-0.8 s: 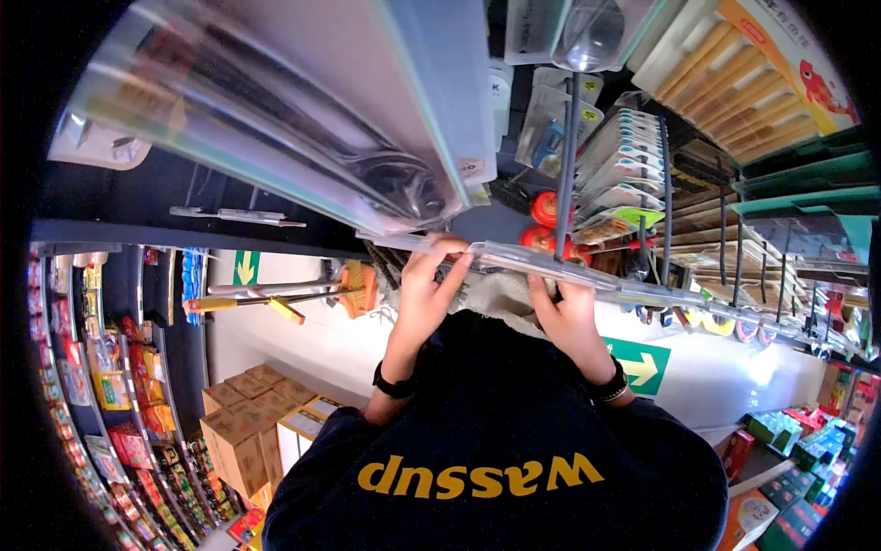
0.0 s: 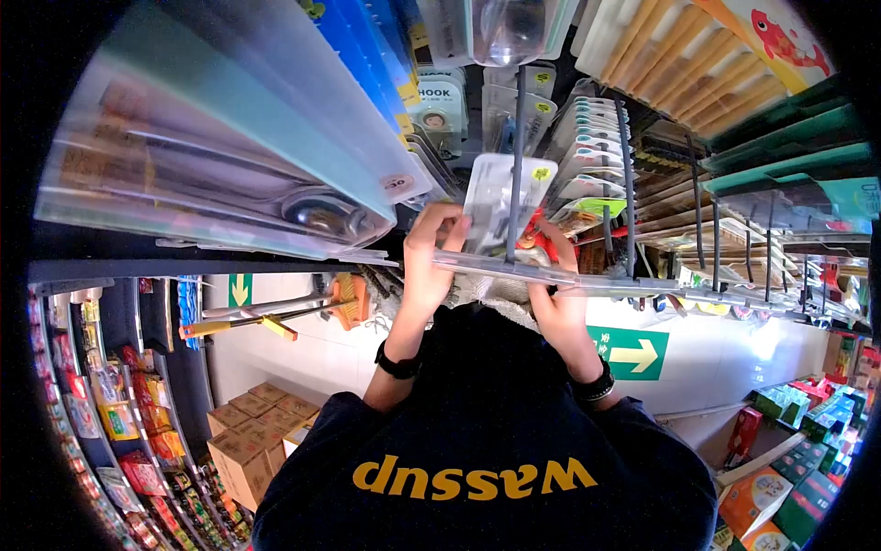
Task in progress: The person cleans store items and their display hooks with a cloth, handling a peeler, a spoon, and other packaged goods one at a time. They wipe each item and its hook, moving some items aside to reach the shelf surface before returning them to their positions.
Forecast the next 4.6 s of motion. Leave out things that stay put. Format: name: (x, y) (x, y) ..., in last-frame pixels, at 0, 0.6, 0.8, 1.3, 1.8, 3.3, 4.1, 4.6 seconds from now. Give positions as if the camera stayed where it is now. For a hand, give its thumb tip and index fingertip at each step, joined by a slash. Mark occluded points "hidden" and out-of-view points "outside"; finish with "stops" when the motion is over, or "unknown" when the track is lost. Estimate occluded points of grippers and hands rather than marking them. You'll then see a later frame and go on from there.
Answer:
clear peeler pack with yellow sticker: (504, 207) (514, 144) (514, 144) (514, 144) (514, 144) (514, 144) (514, 144) hidden
blue peeler in clear pack with yellow sticker: hidden hidden hidden (425, 194) (405, 229) (489, 271) (507, 226) (514, 150)
grey-white cleaning cloth: (493, 291) (496, 299) (478, 304) (434, 325) (441, 322) (510, 310) (527, 303) (511, 314)
left hand: (467, 222)/(466, 218) (477, 197)/(477, 164) (429, 219)/(429, 205) (415, 201)/(382, 192) (404, 229)/(368, 203) (478, 287)/(458, 245) (500, 264)/(480, 218) (508, 168)/(489, 133)
right hand: (531, 261)/(544, 224) (522, 281)/(522, 261) (499, 286)/(504, 271) (445, 304)/(441, 284) (458, 299)/(450, 280) (517, 285)/(521, 270) (546, 274)/(544, 271) (527, 288)/(525, 277)

